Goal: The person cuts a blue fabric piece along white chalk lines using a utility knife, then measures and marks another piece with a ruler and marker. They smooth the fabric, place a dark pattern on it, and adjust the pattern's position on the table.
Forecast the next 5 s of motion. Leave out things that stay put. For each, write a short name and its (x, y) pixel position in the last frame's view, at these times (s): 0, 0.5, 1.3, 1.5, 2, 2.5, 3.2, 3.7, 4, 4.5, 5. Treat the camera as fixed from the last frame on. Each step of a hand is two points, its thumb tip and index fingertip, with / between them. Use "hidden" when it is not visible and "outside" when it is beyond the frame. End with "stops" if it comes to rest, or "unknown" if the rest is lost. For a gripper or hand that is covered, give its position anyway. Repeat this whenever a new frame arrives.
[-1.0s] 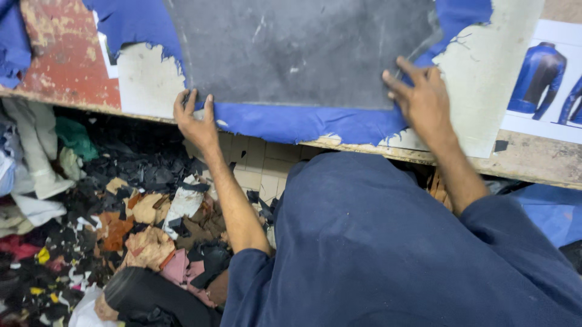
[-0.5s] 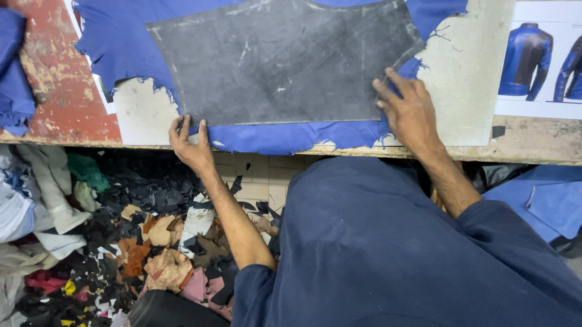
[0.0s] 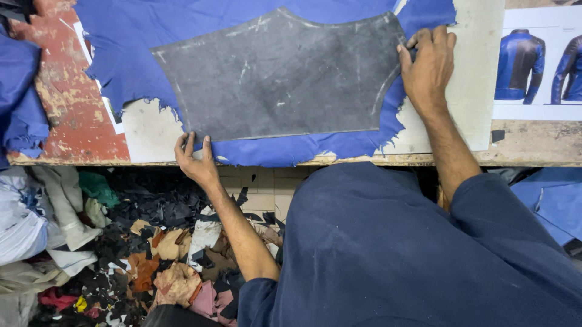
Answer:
dark gray pattern template: (280, 80) (278, 80) (279, 73) (269, 72) (294, 55) (297, 54) (294, 54) (301, 56) (297, 58) (261, 64) (256, 64)
left hand: (209, 138)/(192, 133) (210, 142)/(193, 136) (198, 138)/(190, 138) (201, 136)/(194, 140) (200, 130)/(190, 133) (195, 110)/(193, 115) (198, 118)/(200, 124) (196, 125)/(197, 129) (193, 121)/(195, 128) (196, 135)/(182, 132) (200, 139)/(187, 139)
right hand: (400, 52)/(412, 47) (391, 57)/(397, 53) (313, 99)/(303, 92) (276, 107)/(260, 96) (279, 108)/(259, 77) (284, 110)/(266, 80) (279, 118)/(262, 90) (285, 119)/(270, 93) (276, 115)/(260, 89) (250, 123)/(229, 97) (245, 122)/(225, 97)

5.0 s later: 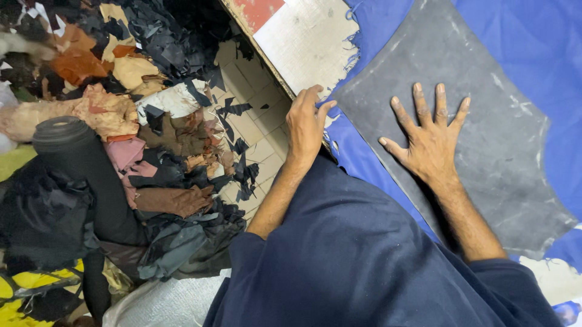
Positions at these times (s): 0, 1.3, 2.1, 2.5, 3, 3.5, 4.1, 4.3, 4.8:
dark gray pattern template: (457, 129) (456, 123) (439, 127) (438, 141) (433, 143) (423, 150) (424, 154) (435, 155) (439, 156)
left hand: (330, 101)/(321, 87) (327, 106)/(338, 93) (337, 103)/(329, 84) (333, 99)/(326, 78) (333, 97)/(327, 77) (337, 99)/(331, 78) (341, 101)/(336, 80) stops
right hand: (379, 141)/(393, 102) (377, 136)/(391, 95) (553, 281)/(562, 273) (513, 224)/(523, 236) (507, 221)/(520, 230) (519, 223)/(522, 229) (520, 229)/(523, 229) (519, 230)/(529, 232) (527, 237)/(541, 238)

